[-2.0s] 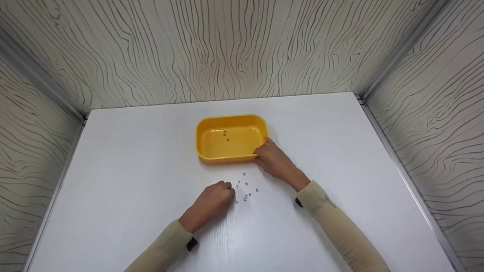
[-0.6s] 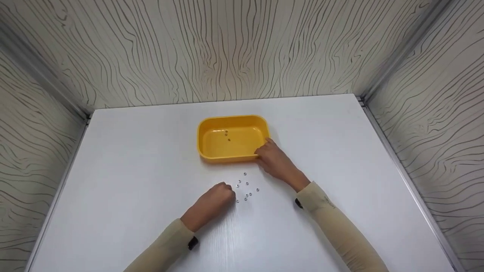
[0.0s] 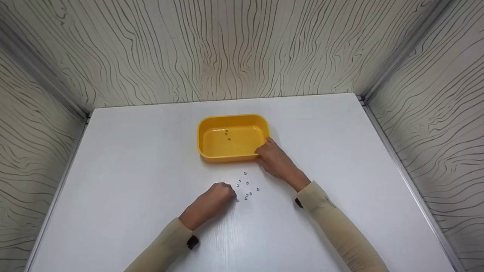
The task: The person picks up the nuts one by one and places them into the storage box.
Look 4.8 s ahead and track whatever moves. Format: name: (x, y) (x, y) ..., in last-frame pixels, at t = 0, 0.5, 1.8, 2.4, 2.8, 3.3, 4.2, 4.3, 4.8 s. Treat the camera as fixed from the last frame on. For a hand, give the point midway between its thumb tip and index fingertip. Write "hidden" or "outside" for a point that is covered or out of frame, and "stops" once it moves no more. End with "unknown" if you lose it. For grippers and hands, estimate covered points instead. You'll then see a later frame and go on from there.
small silver nut: hidden (242, 189) (242, 127) (239, 125) (233, 132) stops
left hand: (239, 203) (246, 197) (246, 134) (243, 129) (238, 135) (236, 137) (238, 132) (238, 136) (243, 171)

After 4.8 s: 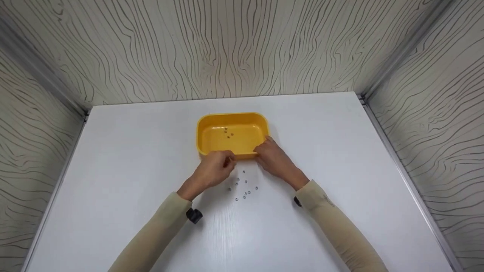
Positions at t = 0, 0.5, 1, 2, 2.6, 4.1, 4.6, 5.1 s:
small silver nut: (229, 189) hidden hidden hidden hidden (236, 156) (234, 140) (230, 128)
left hand: (242, 169) (237, 189) (235, 197) (233, 196) (231, 197) (242, 164) (240, 147) (235, 135)

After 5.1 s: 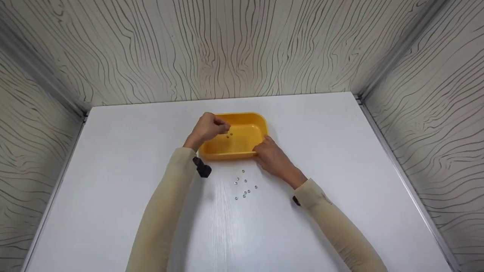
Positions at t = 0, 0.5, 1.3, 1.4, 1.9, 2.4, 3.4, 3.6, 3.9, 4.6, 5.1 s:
small silver nut: (229, 128) (225, 131) hidden hidden hidden (218, 131) stops
left hand: (234, 134) (231, 136) (228, 138) (226, 138) (230, 138) (238, 153) (242, 200) (242, 203) stops

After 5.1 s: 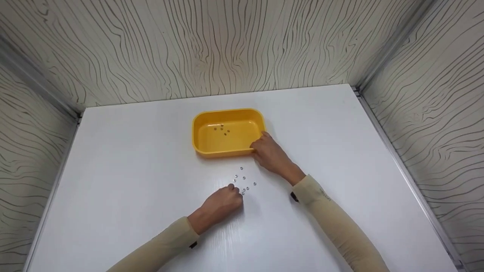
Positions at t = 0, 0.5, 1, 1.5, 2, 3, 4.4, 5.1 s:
small silver nut: hidden hidden hidden (240, 195) (244, 187) (230, 143) (222, 134) (221, 134)
left hand: (240, 203) (241, 204) (241, 206) (244, 203) (248, 194) (237, 151) (227, 143) (226, 137)

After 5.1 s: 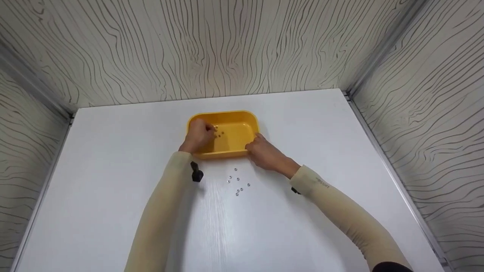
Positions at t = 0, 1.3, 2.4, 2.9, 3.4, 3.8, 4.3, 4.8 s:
small silver nut: (237, 194) hidden hidden hidden (247, 184) (241, 160) (229, 138) (225, 128)
left hand: (220, 138) (243, 195) (243, 202) (244, 204) (251, 193) (246, 172) (232, 149) (225, 141)

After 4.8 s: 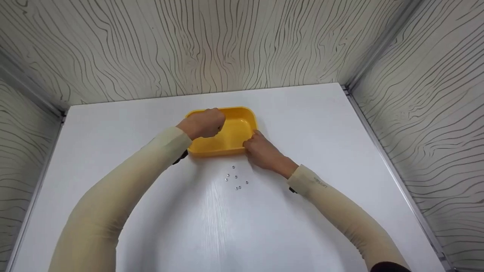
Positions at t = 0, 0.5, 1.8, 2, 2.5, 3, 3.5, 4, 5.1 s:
small silver nut: (222, 125) hidden hidden (205, 140) stops
small silver nut: (227, 180) (227, 180) (227, 180) (227, 180) hidden hidden hidden (236, 177) (219, 121)
left hand: (223, 139) (216, 138) (238, 158) (239, 171) (233, 185) (234, 187) (234, 188) (239, 185) (223, 125)

